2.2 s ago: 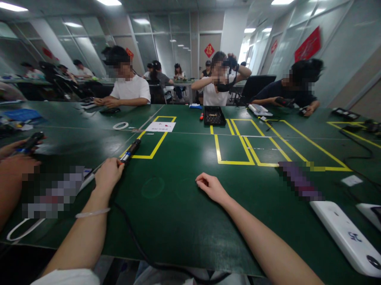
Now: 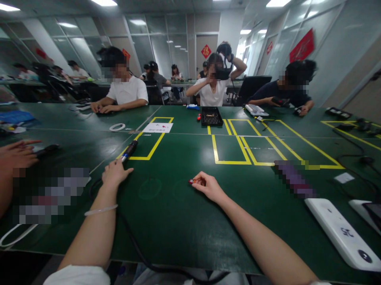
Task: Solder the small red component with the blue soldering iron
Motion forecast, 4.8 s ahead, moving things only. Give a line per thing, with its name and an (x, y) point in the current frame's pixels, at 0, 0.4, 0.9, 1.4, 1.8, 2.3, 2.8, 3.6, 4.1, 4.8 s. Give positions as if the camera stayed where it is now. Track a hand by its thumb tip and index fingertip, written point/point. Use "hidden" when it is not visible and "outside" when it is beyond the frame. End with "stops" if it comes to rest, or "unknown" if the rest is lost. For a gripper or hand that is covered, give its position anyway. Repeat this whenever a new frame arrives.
blue and black corded soldering iron: (126, 156) (125, 157) (157, 159) (192, 167) (195, 169) (195, 169) (165, 159) (134, 157) stops
small red component: (191, 182) (191, 183) (191, 182) (193, 180) (193, 182) hidden hidden hidden (149, 160) (195, 181)
left hand: (133, 167)/(123, 160) (128, 168)/(122, 164) (159, 171)/(154, 162) (188, 183)/(189, 168) (190, 188)/(193, 172) (193, 185)/(193, 170) (162, 172)/(159, 160) (133, 167)/(127, 163) (151, 164)/(150, 162) (194, 183)/(197, 178)

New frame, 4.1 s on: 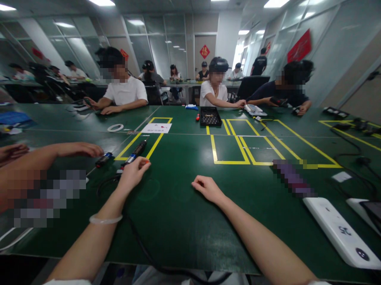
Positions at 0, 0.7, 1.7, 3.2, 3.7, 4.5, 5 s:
blue and black corded soldering iron: (132, 158) (132, 158) (133, 158) (193, 170) (190, 169) (135, 158) (135, 158)
small red component: (148, 161) (193, 182) (191, 182) (191, 184) hidden hidden hidden
left hand: (150, 164)/(149, 163) (193, 183)/(195, 178) (132, 171)/(126, 163) (191, 189)/(193, 174) (186, 184)/(186, 169) (132, 170)/(129, 163) (131, 166)/(127, 168)

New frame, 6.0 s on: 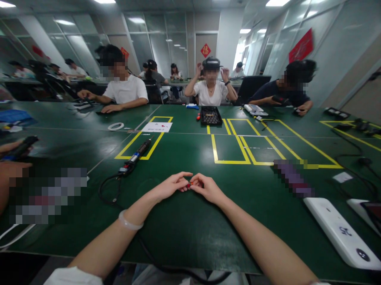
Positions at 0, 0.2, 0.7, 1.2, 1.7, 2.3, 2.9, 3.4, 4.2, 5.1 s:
blue and black corded soldering iron: (136, 158) (136, 158) (136, 158) (136, 157) (166, 160) (194, 170) (195, 170) (175, 163) (132, 157) (133, 158)
left hand: (189, 182)/(193, 176) (193, 184)/(195, 178) (177, 173)/(177, 167) (135, 171)/(131, 162) (164, 175)/(162, 163) (188, 190)/(192, 174) (193, 186)/(193, 171) (170, 177)/(169, 163) (131, 167)/(125, 165) (190, 179)/(194, 175)
right hand: (191, 187)/(191, 185) (194, 178)/(195, 183) (192, 183)/(194, 181) (191, 184)/(193, 182) (190, 185)/(193, 183) (191, 187)/(195, 184) (192, 183)/(192, 184) (195, 183)/(194, 184) (194, 184)/(193, 186) (191, 185)/(191, 184)

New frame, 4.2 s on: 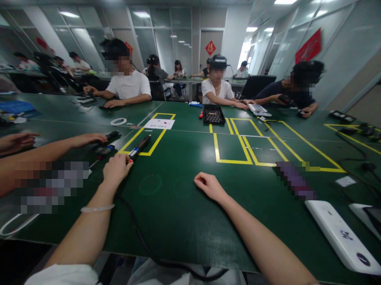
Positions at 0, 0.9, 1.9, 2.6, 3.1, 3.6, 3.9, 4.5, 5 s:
blue and black corded soldering iron: (135, 152) (136, 153) (136, 153) (166, 156) (195, 168) (196, 168) (197, 168) (156, 153) (137, 151)
left hand: (133, 162)/(128, 160) (192, 176)/(196, 172) (141, 163)/(134, 152) (167, 171)/(162, 160) (189, 187)/(192, 171) (193, 187)/(193, 171) (193, 184)/(193, 170) (153, 165)/(150, 157) (134, 164)/(130, 156)

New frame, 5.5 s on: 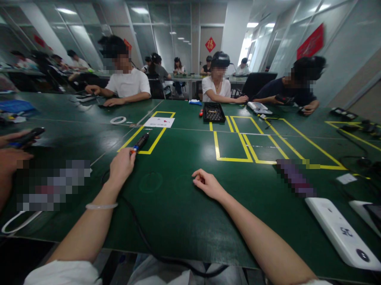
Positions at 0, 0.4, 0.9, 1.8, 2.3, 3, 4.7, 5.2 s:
blue and black corded soldering iron: (136, 149) (136, 149) (136, 149) (134, 150) (151, 151) (195, 165) (138, 150) (137, 150)
left hand: (138, 154)/(136, 153) (188, 173)/(194, 167) (195, 179)/(197, 172) (136, 162)/(127, 156) (153, 164)/(148, 156) (190, 184)/(192, 167) (136, 161)/(130, 153) (136, 153)/(133, 154)
right hand: (194, 182)/(193, 178) (194, 182)/(192, 175) (197, 173)/(197, 176) (194, 180)/(197, 177) stops

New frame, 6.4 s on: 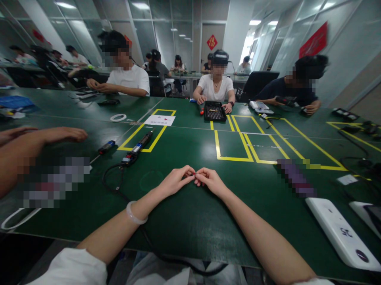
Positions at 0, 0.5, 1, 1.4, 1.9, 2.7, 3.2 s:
blue and black corded soldering iron: (138, 148) (138, 148) (138, 148) (152, 149) (193, 159) (195, 162) (163, 150)
left hand: (195, 178)/(196, 175) (187, 169)/(187, 166) (135, 162)/(132, 153) (154, 163)/(148, 154) (191, 178)/(190, 165) (195, 178)/(194, 166) (160, 164)/(159, 155)

